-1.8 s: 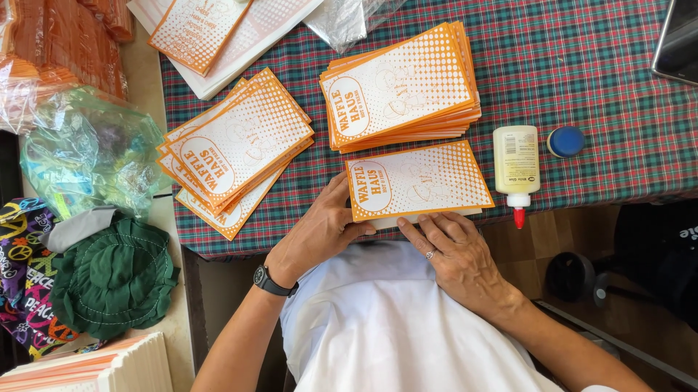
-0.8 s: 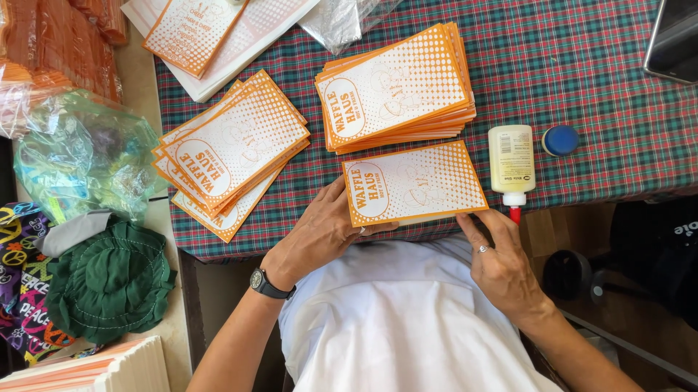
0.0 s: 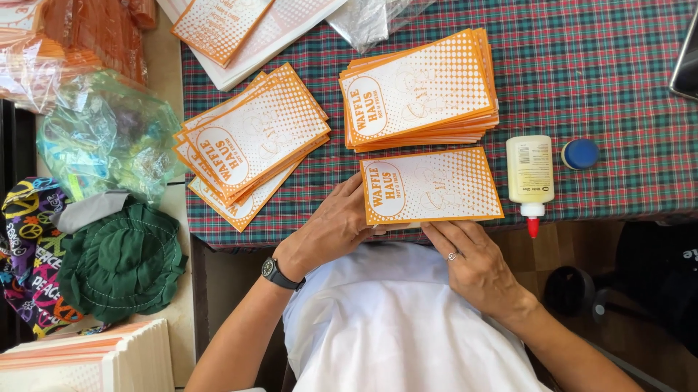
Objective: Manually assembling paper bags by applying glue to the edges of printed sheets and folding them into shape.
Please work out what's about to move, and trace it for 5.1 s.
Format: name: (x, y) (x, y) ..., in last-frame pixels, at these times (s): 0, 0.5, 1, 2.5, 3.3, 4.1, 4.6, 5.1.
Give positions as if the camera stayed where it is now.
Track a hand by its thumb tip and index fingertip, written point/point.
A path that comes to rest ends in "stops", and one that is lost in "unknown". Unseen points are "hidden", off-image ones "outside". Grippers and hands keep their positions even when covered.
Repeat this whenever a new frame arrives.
glue bottle with red nozzle: (530, 173) (530, 173) (530, 173) (565, 165) (540, 152) (544, 207) (438, 221) (570, 171)
orange and white Waffle Haus paper bag: (431, 187) (431, 185) (433, 186) (423, 175) (423, 167) (419, 179) (424, 173) (426, 178)
left hand: (386, 224)/(393, 213) (378, 214)/(377, 217) (398, 231)/(404, 184) (465, 195)/(444, 181) (465, 230)/(450, 147) (457, 213)/(448, 163) (450, 162)/(433, 195) (449, 233)/(452, 225)
right hand: (445, 238)/(419, 226) (415, 238)/(373, 224) (456, 248)/(437, 227) (556, 177)/(582, 157) (530, 161)/(559, 144) (536, 220)/(556, 204) (420, 232)/(437, 212) (579, 171)/(582, 152)

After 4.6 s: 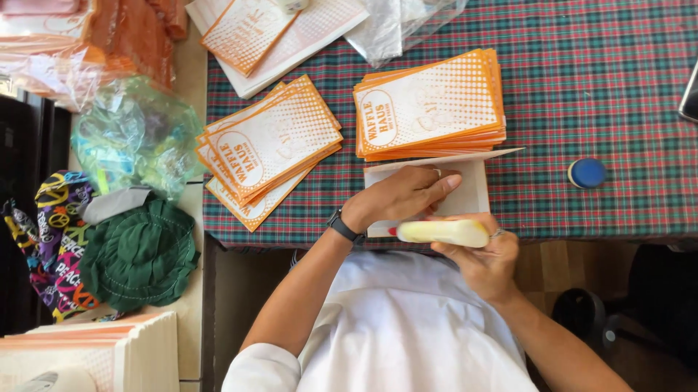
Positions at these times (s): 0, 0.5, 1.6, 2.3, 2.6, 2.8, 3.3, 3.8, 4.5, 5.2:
glue bottle with red nozzle: (442, 232) (574, 189) (555, 181) stops
orange and white Waffle Haus paper bag: (430, 185) (432, 190) (427, 195) (425, 196) (427, 197) (427, 197) (422, 199) (424, 200) (417, 216) (261, 136)
orange and white Waffle Haus paper bag: (429, 101) (429, 101) (429, 101) (429, 101) (429, 101) (429, 101) (429, 101) (429, 101) (429, 101) (424, 201)
left hand: (455, 176)/(438, 207) (452, 244)/(455, 237) (388, 236)/(393, 227) (387, 236)/(390, 226) (387, 236)/(389, 227) (389, 235)/(390, 224) (447, 197)/(441, 159) (384, 197)/(372, 162) (411, 243)/(431, 214) (370, 202)/(349, 164)
right hand: (424, 242)/(441, 224) (582, 190)/(586, 173) (485, 228)/(475, 226) (483, 227)/(474, 224) (486, 234)/(473, 184) (486, 235)/(471, 175) (481, 235)/(470, 175) (481, 236)/(469, 172) (474, 179)/(484, 165) (450, 230)/(440, 219)

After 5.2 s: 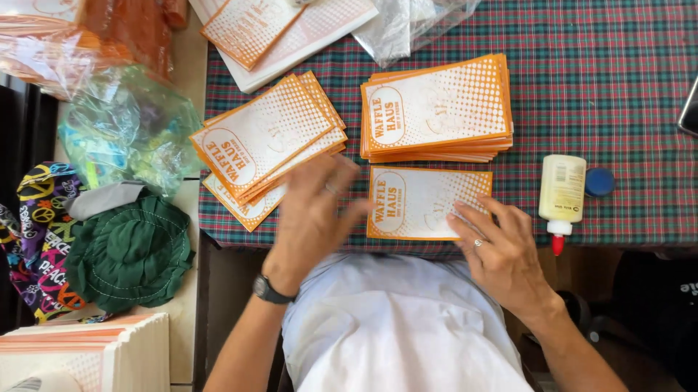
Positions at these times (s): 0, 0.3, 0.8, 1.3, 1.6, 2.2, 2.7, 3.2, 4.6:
orange and white Waffle Haus paper bag: (430, 204) (430, 204) (441, 195) stops
left hand: (377, 204)/(357, 164) (407, 239)/(409, 222) (413, 203)/(411, 202) (388, 216)/(400, 209) (391, 206)/(398, 213) (391, 220)/(373, 221) (391, 231)/(377, 221) (390, 239)/(381, 219) (386, 236)/(421, 240)
right hand: (457, 234)/(447, 222) (512, 239)/(488, 203) (498, 224)/(463, 212) (497, 212)/(481, 201) (421, 250)/(403, 237) (408, 254)/(383, 237) (405, 255)/(383, 237) (403, 254)/(383, 237) (494, 256)/(459, 237)

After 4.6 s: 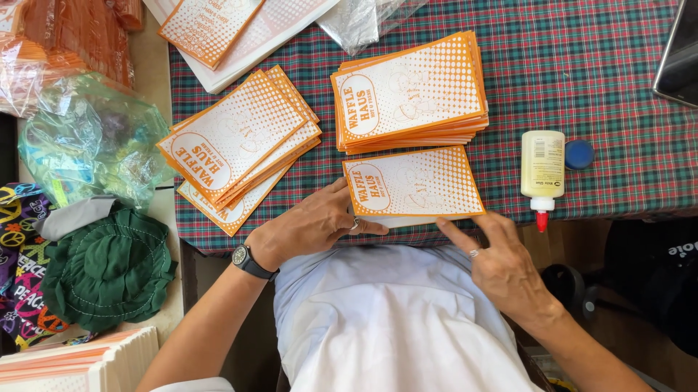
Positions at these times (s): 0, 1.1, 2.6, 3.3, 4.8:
glue bottle with red nozzle: (543, 169) (543, 169) (543, 169) (570, 150) (555, 200)
orange and white Waffle Haus paper bag: (413, 184) (411, 186) (414, 177) (411, 165) (407, 165)
left hand: (364, 230)/(398, 231) (360, 227)/(391, 215) (427, 194)/(419, 211) (455, 221)/(432, 154) (444, 214)/(432, 151)
right hand: (475, 240)/(439, 223) (419, 234)/(384, 226) (565, 181)/(545, 177) (552, 167)/(610, 123) (541, 215)/(572, 195)

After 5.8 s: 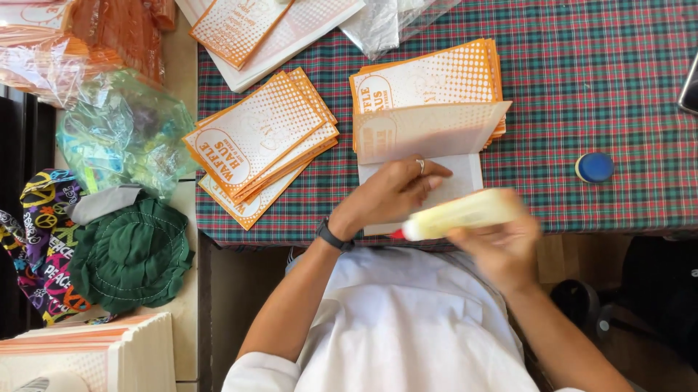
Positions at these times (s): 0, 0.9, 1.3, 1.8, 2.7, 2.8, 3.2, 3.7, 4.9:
glue bottle with red nozzle: (460, 215) (545, 181) stops
orange and white Waffle Haus paper bag: (423, 161) (429, 192) (425, 192) (424, 191) (423, 190) (423, 190) (423, 191) (420, 195) (412, 219)
left hand: (439, 180)/(446, 176) (399, 238)/(402, 231) (389, 232)/(395, 225) (384, 227)/(390, 220) (389, 231)/(391, 220) (390, 228)/(391, 221) (386, 222)/(389, 219) (464, 193)/(463, 173) (395, 237)/(422, 207)
right hand: (453, 233)/(482, 196) (494, 220)/(487, 225) (486, 221)/(476, 221) (483, 228)/(475, 222) (485, 222)/(476, 219) (485, 221)/(475, 218) (484, 226)/(468, 176) (483, 227)/(468, 167) (469, 185)/(474, 166)

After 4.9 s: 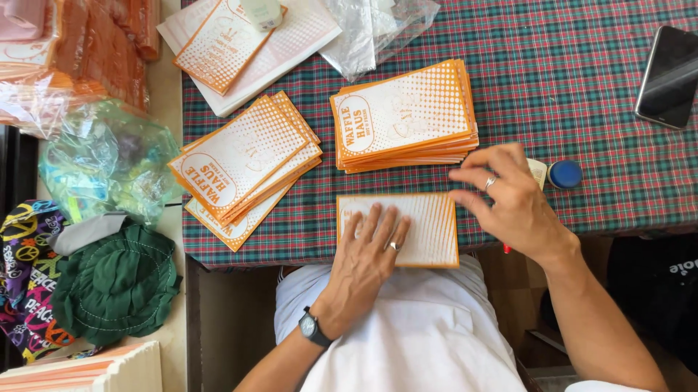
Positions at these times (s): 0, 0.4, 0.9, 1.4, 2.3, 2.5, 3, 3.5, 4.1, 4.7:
orange and white Waffle Haus paper bag: (397, 230) (247, 135) (255, 145) stops
orange and white Waffle Haus paper bag: (401, 111) (401, 115) (403, 204) (404, 201) (412, 201) stops
left hand: (382, 248)/(406, 218) (228, 167)/(248, 130) (390, 251)/(394, 225) (378, 211)/(379, 209) (353, 217)/(367, 219) (358, 218)/(364, 220) (366, 235)/(364, 227) (363, 234)/(360, 226) (366, 242)/(359, 229) (365, 245)/(354, 228)
right hand: (449, 194)/(452, 176) (446, 144)/(424, 142) (436, 241)/(430, 216) (495, 219)/(460, 222) (387, 258)/(369, 247) (384, 258)/(363, 242) (385, 261)/(359, 242) (385, 257)/(357, 238) (383, 259)/(356, 243) (414, 258)/(386, 241)

